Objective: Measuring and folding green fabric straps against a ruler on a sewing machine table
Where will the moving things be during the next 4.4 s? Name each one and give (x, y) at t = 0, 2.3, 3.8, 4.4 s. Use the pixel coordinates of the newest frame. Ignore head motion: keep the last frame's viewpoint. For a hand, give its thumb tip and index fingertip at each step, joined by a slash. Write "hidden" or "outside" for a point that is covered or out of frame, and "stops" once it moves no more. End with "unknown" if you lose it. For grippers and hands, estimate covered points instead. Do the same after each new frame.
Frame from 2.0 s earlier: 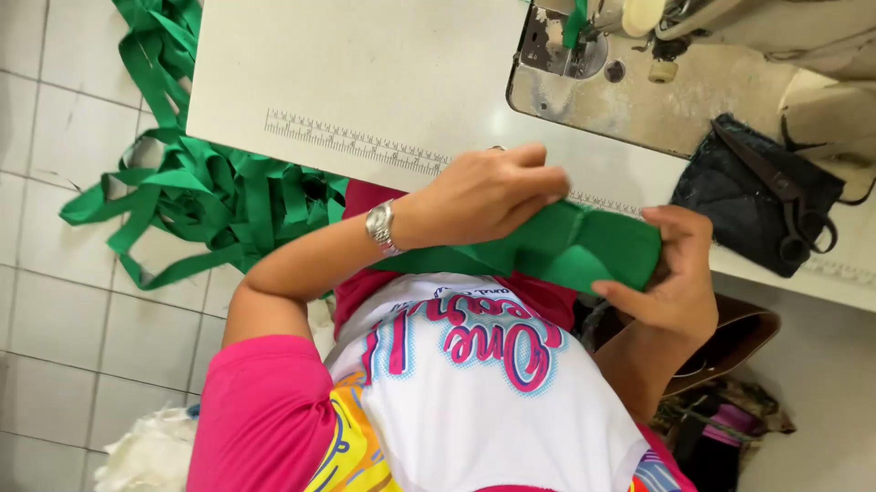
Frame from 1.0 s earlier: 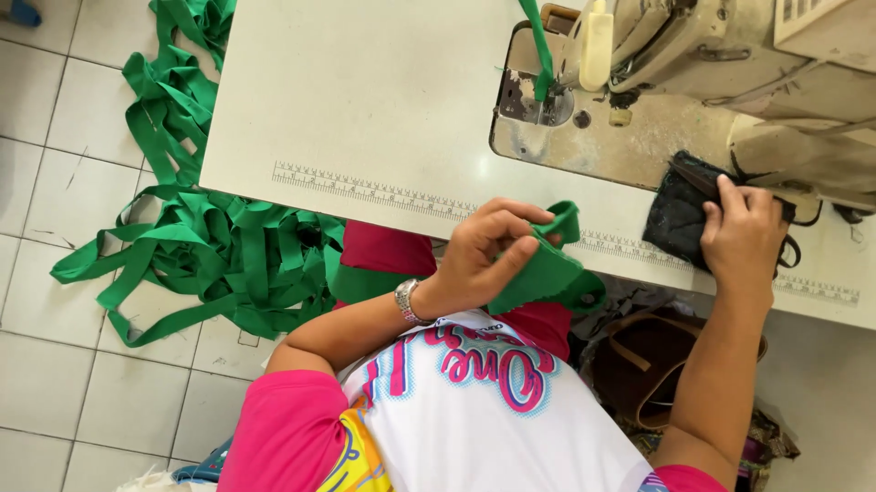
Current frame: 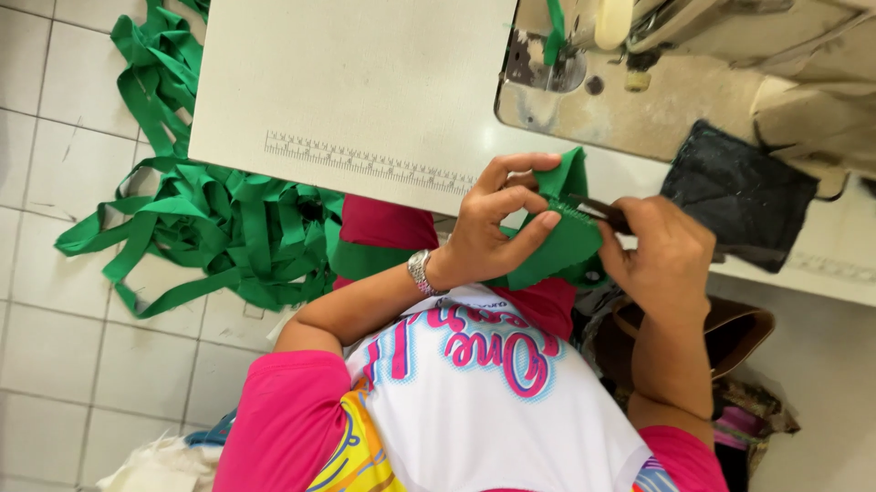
black metal scissors: (650, 228) (749, 201) stops
long green fabric strap: (561, 225) (591, 266) (245, 257) (429, 238)
left hand: (553, 214)/(544, 218) (435, 225)/(446, 204) (86, 161)/(118, 111) (474, 168)/(463, 246)
right hand: (595, 216)/(616, 209) (838, 337)/(820, 329) (496, 304)/(489, 294) (548, 257)/(523, 193)

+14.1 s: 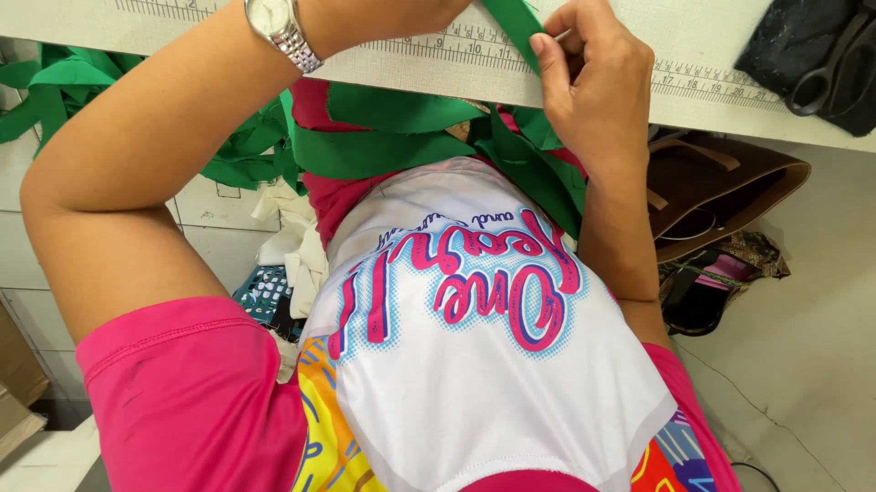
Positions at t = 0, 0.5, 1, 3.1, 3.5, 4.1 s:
long green fabric strap: (517, 30) (510, 32) (486, 126) (559, 43) (569, 37) (527, 85)
right hand: (541, 35)/(549, 45) (533, 42)/(544, 42) (502, 92)/(513, 107) outside outside (567, 55)/(589, 27)

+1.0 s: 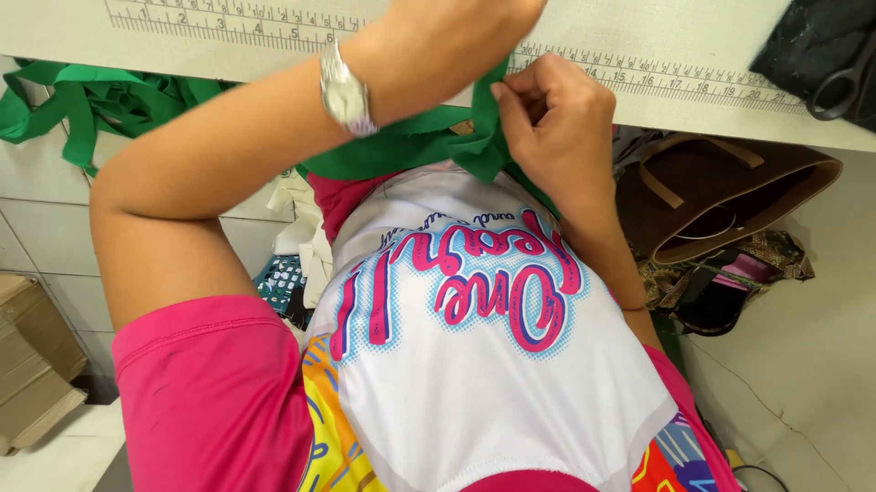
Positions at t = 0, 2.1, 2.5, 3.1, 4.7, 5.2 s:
long green fabric strap: (486, 123) (566, 32) (576, 26) (527, 81) (503, 87) (510, 78)
right hand: (502, 88)/(514, 103) outside outside (571, 47)/(593, 18) outside/(600, 2) unknown

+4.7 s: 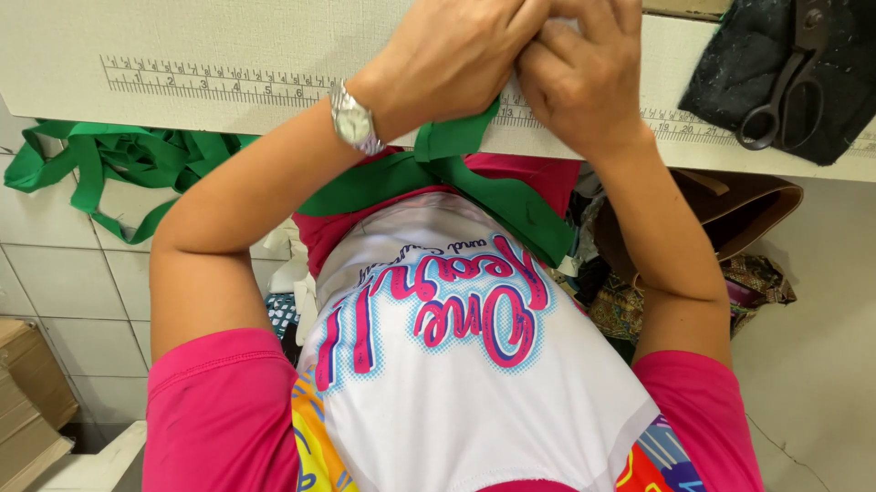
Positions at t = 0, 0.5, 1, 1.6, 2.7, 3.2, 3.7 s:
long green fabric strap: (458, 133) (462, 125) (465, 117) (487, 110) (477, 131) (489, 96) (453, 125)

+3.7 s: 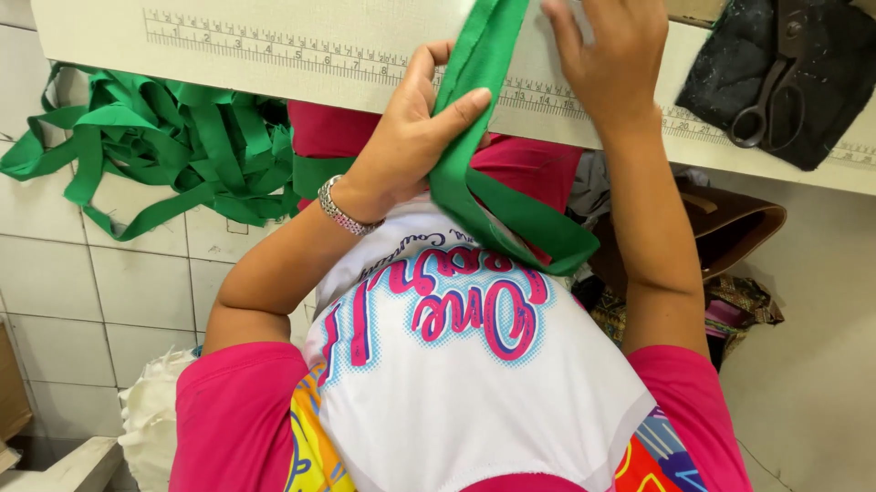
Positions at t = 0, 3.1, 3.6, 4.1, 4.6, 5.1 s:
black metal scissors: (786, 60) (786, 60) (786, 60) (702, 91) (624, 119) (623, 120)
long green fabric strap: (474, 89) (487, 90) (487, 98) (495, 99) (498, 104) (495, 107)
left hand: (488, 96)/(478, 60) (493, 104)/(487, 83) (499, 118)/(496, 103) (508, 125)/(507, 115) (513, 131)/(510, 116) (508, 133)/(504, 120)

